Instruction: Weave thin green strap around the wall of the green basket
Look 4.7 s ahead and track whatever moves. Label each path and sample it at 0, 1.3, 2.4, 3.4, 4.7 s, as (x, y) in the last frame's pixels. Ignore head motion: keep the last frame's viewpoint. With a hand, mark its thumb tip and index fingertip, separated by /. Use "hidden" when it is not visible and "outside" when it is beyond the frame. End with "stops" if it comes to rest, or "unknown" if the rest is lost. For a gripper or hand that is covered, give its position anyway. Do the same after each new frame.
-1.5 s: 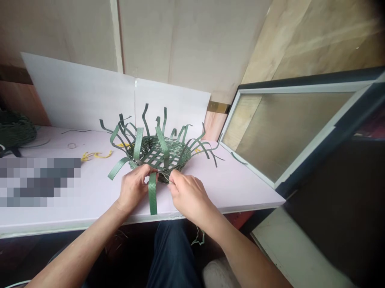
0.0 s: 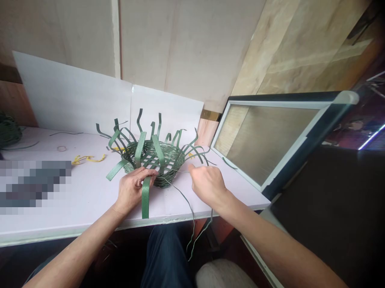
thin green strap: (192, 212) (209, 198) (206, 198) (204, 197) (249, 201)
left hand: (153, 176)/(156, 175) (141, 192)/(148, 182) (157, 175)/(158, 174) (161, 175)/(156, 178) unknown
right hand: (196, 175)/(192, 174) (171, 174)/(164, 174) (166, 174)/(162, 177) (173, 170)/(173, 174) (215, 152)/(215, 157)

